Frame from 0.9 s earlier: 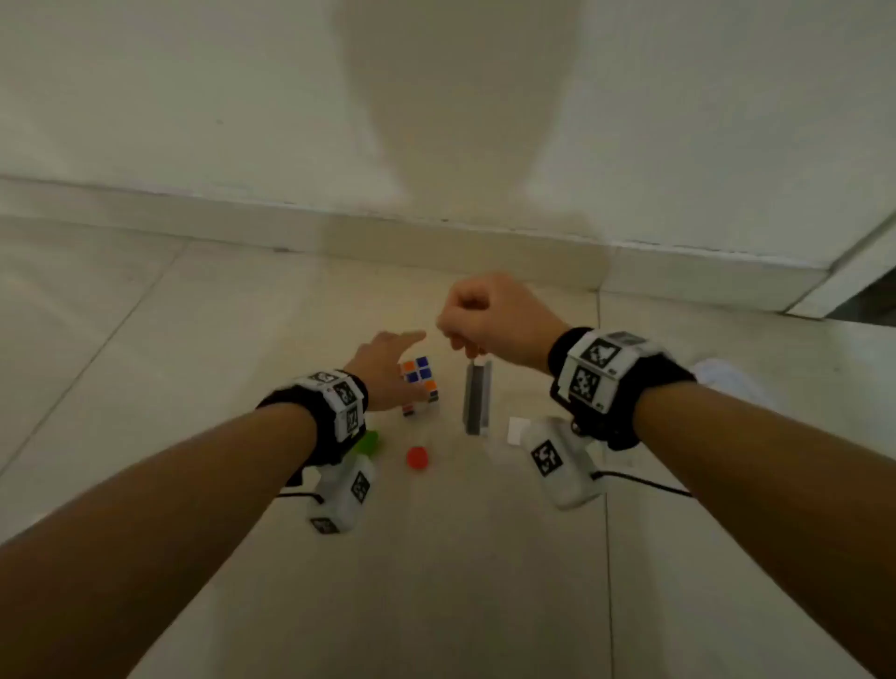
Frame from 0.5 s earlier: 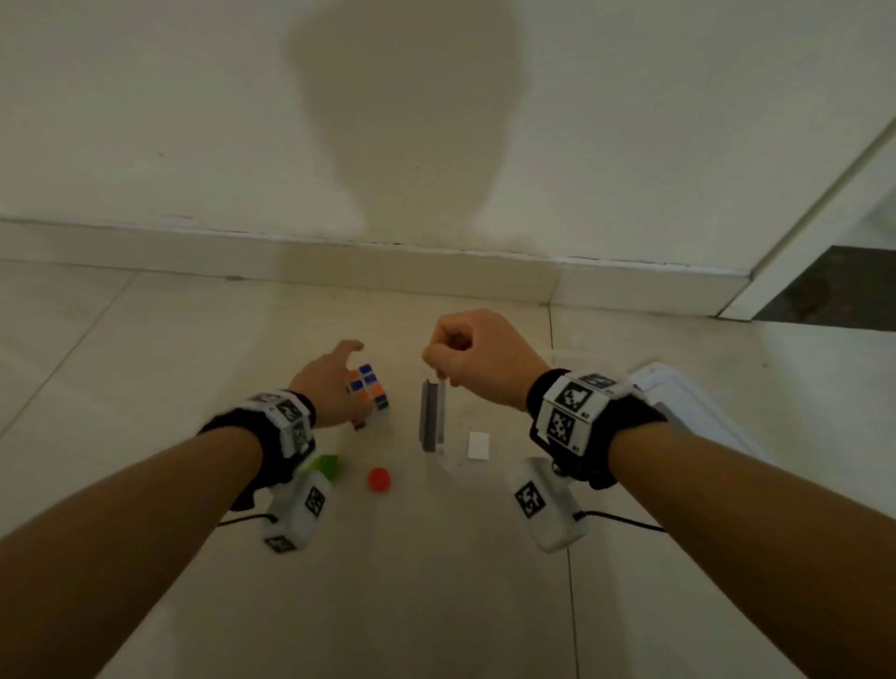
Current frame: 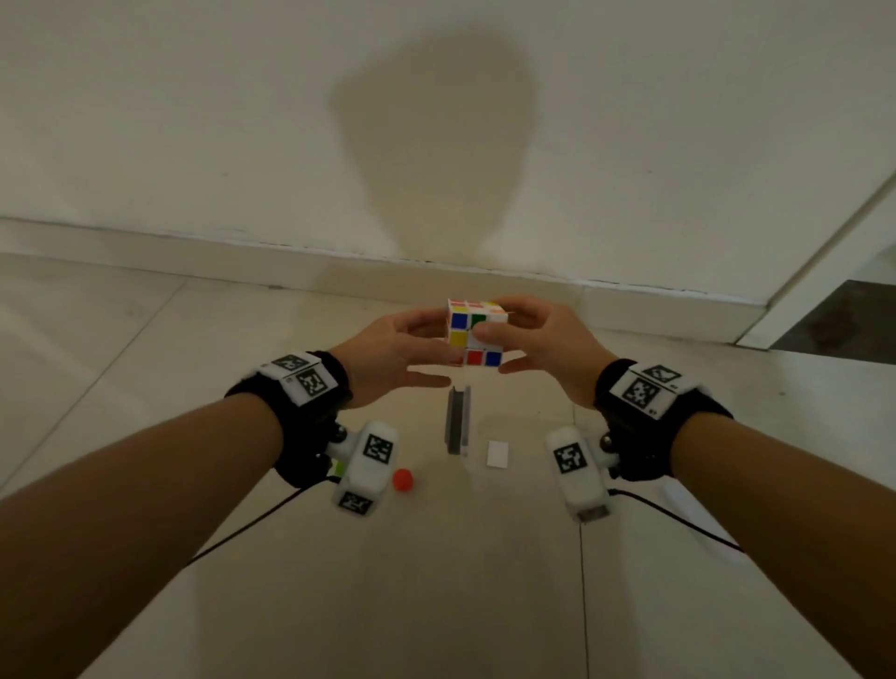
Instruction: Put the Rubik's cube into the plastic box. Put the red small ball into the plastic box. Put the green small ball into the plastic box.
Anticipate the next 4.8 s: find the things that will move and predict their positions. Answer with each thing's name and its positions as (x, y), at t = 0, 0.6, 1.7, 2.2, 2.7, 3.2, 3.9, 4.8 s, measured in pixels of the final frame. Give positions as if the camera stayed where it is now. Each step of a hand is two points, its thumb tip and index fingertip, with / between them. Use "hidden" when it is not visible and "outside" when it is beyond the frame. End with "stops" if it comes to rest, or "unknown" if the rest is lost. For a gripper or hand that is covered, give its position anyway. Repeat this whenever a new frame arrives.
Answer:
Rubik's cube: (476, 333) (518, 415) (500, 410) stops
small red ball: (403, 480) (403, 480) (417, 471) (462, 346) (509, 447) (488, 442) stops
small green ball: (337, 468) (337, 468) (337, 468) (337, 468) (337, 468) (364, 473) (509, 376) (530, 448)
left hand: (461, 356)/(465, 321) (475, 420)/(450, 407) (411, 478)/(415, 472) (462, 336)/(461, 353) (378, 422)/(355, 421) (370, 468)/(360, 458) (506, 381)/(493, 347) (475, 404)/(468, 409)
right hand: (476, 328)/(483, 306) (512, 430)/(513, 388) (505, 366)/(507, 373) (452, 359)/(453, 345) (499, 458)/(523, 457) (492, 459)/(499, 452) (503, 360)/(504, 380) (522, 437)/(532, 446)

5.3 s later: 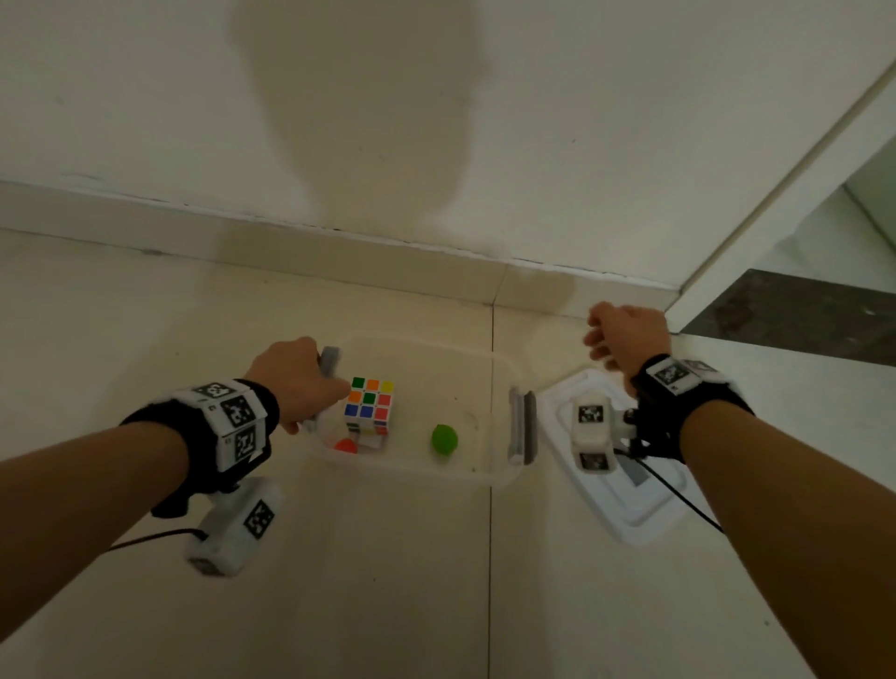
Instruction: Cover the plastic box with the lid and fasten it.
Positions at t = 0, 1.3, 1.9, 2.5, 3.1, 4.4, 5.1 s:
small red ball: (346, 447) (346, 447) hidden hidden hidden (417, 315) (433, 285)
clear plastic box with grey latches: (424, 413) (431, 411) (428, 444) (433, 441) (442, 438) (460, 328) (466, 315)
white lid with grey handle: (623, 459) (510, 295) (421, 405) (433, 397) (441, 396) (466, 279) (474, 270)
left hand: (346, 385)/(319, 382) (341, 343)/(341, 387) (349, 367)/(342, 390) (365, 387)/(337, 401) (361, 374)/(338, 400) (376, 273)/(390, 286) (390, 263)/(404, 269)
right hand: (595, 312)/(587, 329) (498, 303)/(520, 288) (415, 415)/(414, 384) (442, 373)/(438, 361) (518, 409)/(535, 415) (536, 292)/(540, 310) (538, 293)/(535, 303)

